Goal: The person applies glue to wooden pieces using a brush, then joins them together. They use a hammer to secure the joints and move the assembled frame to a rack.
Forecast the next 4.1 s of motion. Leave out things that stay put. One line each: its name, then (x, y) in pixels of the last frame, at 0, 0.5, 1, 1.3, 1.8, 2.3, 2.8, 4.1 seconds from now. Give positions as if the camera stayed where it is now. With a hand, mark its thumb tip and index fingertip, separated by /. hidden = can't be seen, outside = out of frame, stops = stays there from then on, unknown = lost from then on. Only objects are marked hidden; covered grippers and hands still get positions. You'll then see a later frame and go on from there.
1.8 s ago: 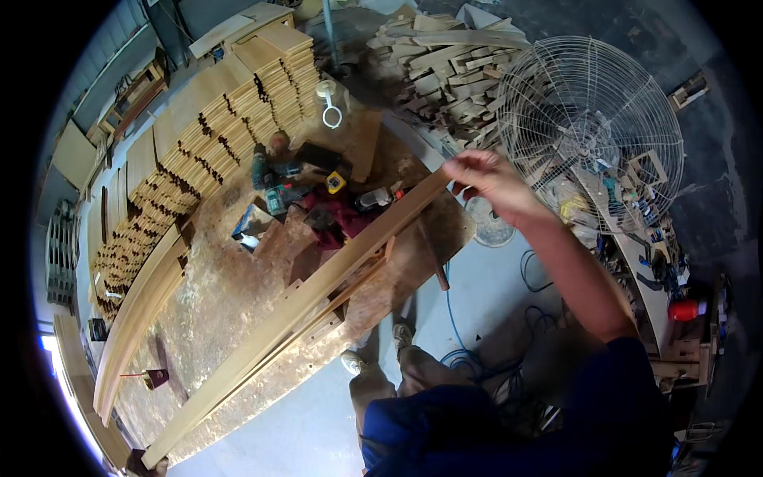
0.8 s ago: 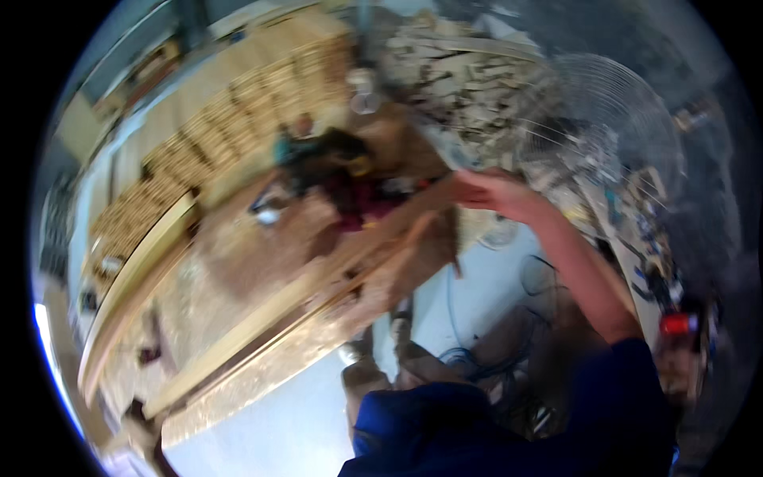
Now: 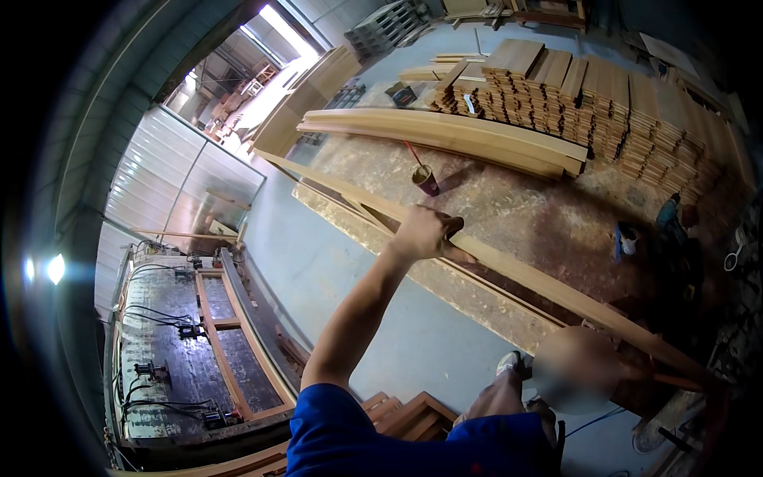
long wooden door frame: (447, 244) (569, 307) (653, 353) (679, 378) (676, 372) (660, 373) (593, 330) (351, 206)
wooden-handled mallet: (669, 406) (669, 406) (669, 406) (672, 388) (711, 424) hidden (714, 418) (397, 305)
left hand: (469, 262)/(444, 233) (558, 299)/(566, 281) (692, 376)/(693, 359) (700, 379)/(698, 364) (693, 372)/(692, 357) (690, 370)/(694, 353) (676, 362)/(680, 354) (354, 199)/(358, 192)

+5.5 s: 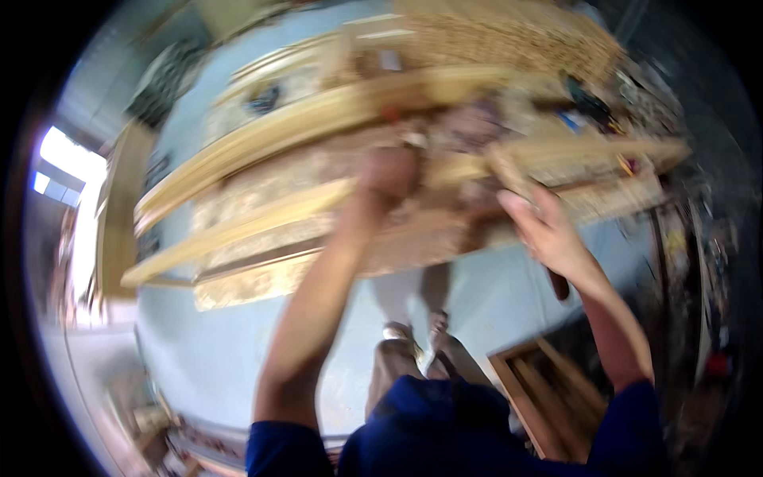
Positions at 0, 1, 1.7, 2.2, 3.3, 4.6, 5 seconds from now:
long wooden door frame: (435, 197) (186, 239) (173, 246) (177, 248) (435, 208) (646, 180) (616, 178)
wooden-handled mallet: (501, 167) (177, 212) (182, 205) (160, 242) (477, 214) (718, 191) (697, 210)
left hand: (413, 171)/(409, 167) (178, 247)/(181, 246) (170, 250)/(174, 248) (152, 242)/(161, 244) (324, 193)/(326, 190) (623, 175)/(609, 166) (598, 176)/(594, 146)
right hand: (512, 203)/(507, 213) (181, 240)/(189, 224) (184, 236)/(196, 220) (161, 263)/(164, 250) (449, 244)/(469, 254) (723, 183)/(721, 198) (695, 212)/(694, 220)

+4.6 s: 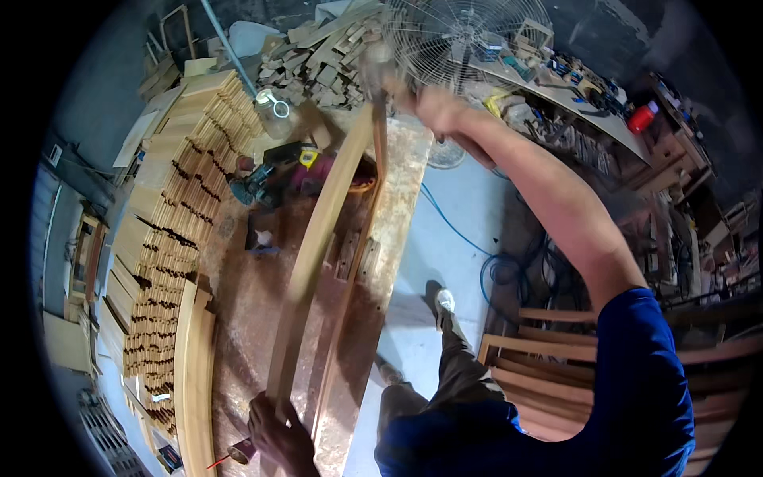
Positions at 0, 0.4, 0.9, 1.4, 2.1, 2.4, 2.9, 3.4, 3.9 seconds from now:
long wooden door frame: (310, 286) (307, 280) (316, 416) outside hidden hidden outside (632, 428) (643, 400)
wooden-handled mallet: (403, 95) (421, 116) hidden hidden hidden hidden hidden hidden hidden
left hand: (282, 398)/(269, 400) (278, 433)/(243, 423) (334, 463)/(321, 468) outside unknown
right hand: (396, 77)/(420, 90) (420, 125)/(431, 127) (391, 88)/(379, 80) (395, 131)/(377, 130) (512, 383)/(489, 404) unknown

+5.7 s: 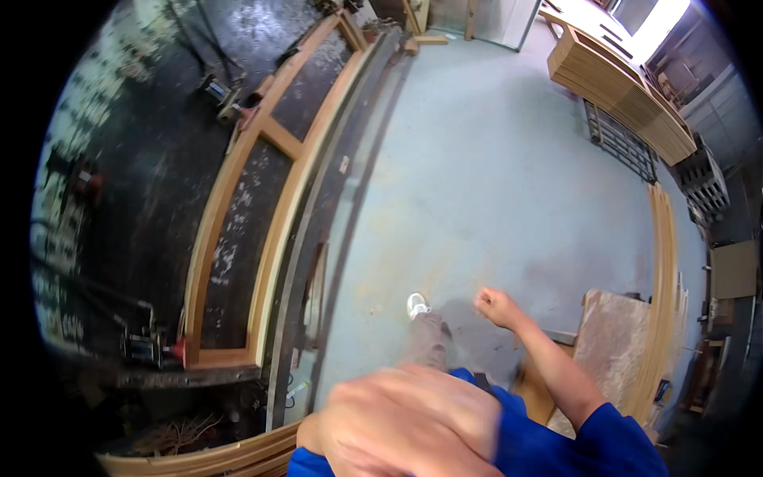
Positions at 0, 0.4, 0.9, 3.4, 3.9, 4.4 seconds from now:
left hand: outside/(504, 465) outside outside (354, 22)/(348, 28) (354, 22)/(343, 26) (355, 25)/(348, 33)
right hand: (491, 315)/(492, 317) (554, 290)/(557, 294) (440, 18)/(442, 21) unknown

